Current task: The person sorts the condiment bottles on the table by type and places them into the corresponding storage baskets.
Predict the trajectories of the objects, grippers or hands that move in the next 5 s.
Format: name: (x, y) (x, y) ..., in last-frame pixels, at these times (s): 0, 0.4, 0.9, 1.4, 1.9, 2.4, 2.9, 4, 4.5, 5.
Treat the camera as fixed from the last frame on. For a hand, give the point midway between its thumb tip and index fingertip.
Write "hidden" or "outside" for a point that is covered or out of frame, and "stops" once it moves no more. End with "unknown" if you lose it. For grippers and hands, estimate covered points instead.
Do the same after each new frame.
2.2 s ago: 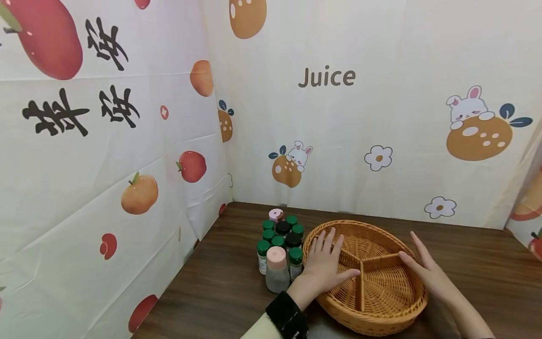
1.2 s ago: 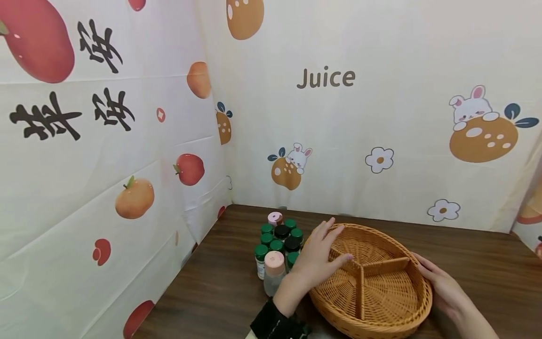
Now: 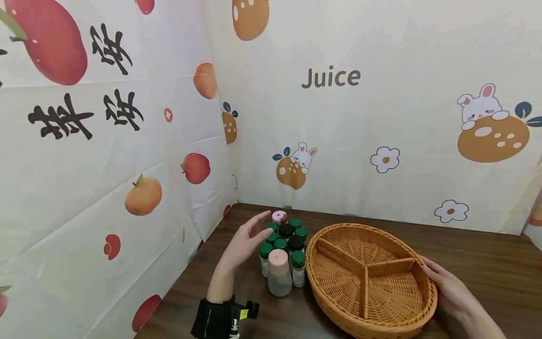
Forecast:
frosted shaker with pink cap: (279, 273) (279, 273) (280, 275) (279, 275) (279, 269) (296, 263) (333, 258) (401, 273) (406, 282) (404, 282)
left hand: (271, 222) (283, 242) (289, 257) (287, 257) (288, 254) (306, 250) (351, 247) (428, 267) (431, 275) (430, 269)

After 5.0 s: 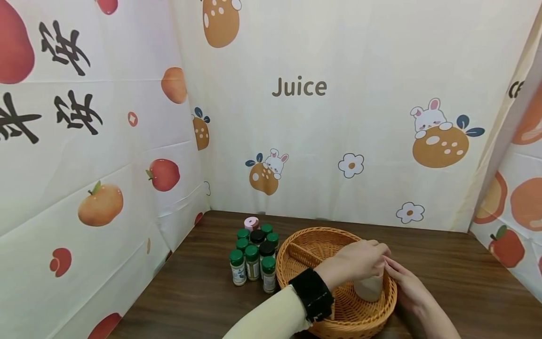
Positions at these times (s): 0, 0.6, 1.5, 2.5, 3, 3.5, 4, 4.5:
green-capped spice jar with blue-white label: (238, 267) (238, 267) (238, 267) (239, 266) (240, 266) (238, 272) (241, 275) (252, 286)
left hand: (391, 267) (367, 255) (280, 240) (236, 261) (239, 260) (237, 265) (239, 268) (249, 278)

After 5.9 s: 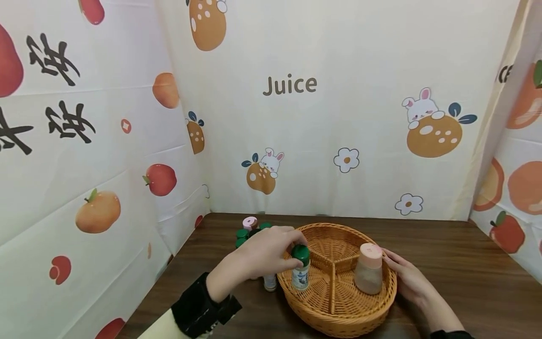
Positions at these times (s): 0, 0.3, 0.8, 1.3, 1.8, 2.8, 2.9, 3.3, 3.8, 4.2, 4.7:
green-capped spice jar with blue-white label: (300, 268) (302, 251) (315, 234) (334, 228) (347, 230) (355, 244) stops
left hand: (305, 260) (307, 242) (320, 226) (338, 220) (351, 222) (359, 241) (360, 241) (358, 240) (347, 238) (322, 236) (284, 241)

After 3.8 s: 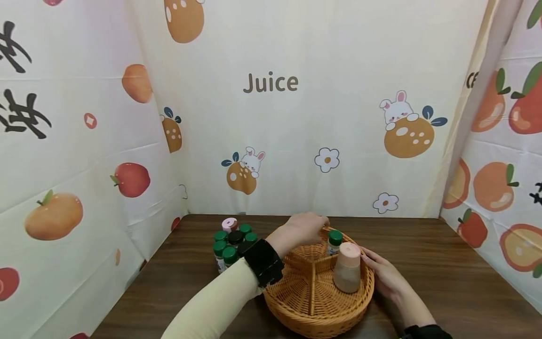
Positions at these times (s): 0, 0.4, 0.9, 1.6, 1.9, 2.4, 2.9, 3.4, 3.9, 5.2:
green-capped spice jar with white label: (250, 282) (250, 282) (250, 282) (250, 282) (203, 287) (210, 285) (212, 288) (214, 293) (209, 296) (193, 284)
left hand: (328, 238) (303, 237) (265, 243) (251, 258) (251, 260) (251, 266) (251, 268) (249, 271) (250, 273) (250, 254)

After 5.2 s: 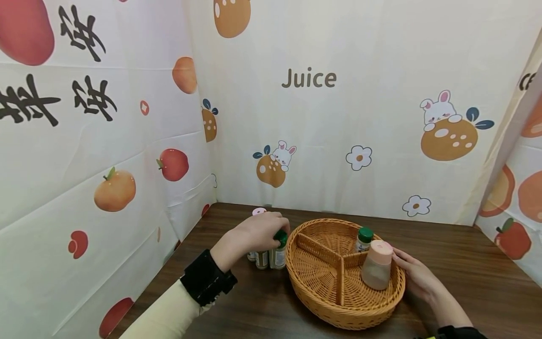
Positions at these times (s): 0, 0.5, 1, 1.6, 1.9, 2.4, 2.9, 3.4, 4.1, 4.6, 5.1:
green-capped spice jar with white label: (279, 250) (294, 240) (313, 236) (329, 232) (336, 231) (345, 234) (351, 240) stops
left hand: (284, 242) (299, 232) (318, 228) (335, 226) (341, 224) (350, 227) (356, 234) (359, 238) (355, 238) (346, 238) (335, 238)

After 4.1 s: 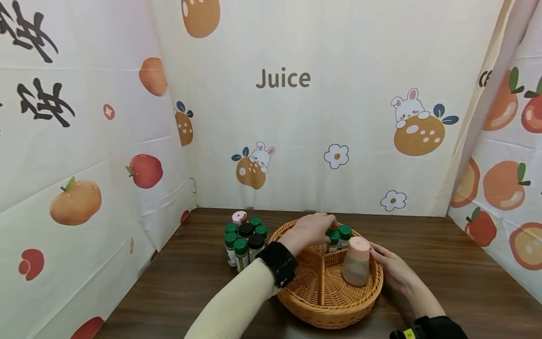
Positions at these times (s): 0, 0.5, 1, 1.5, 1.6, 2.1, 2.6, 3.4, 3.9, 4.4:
green-capped jar of brownish spice: (241, 255) (241, 255) (241, 255) (241, 255) (241, 255) (241, 255) (241, 255) (239, 261) (239, 262) (238, 268)
left hand: (335, 236) (326, 236) (315, 238) (300, 243) (296, 243) (275, 242) (250, 242) (242, 248) (242, 250) (244, 255)

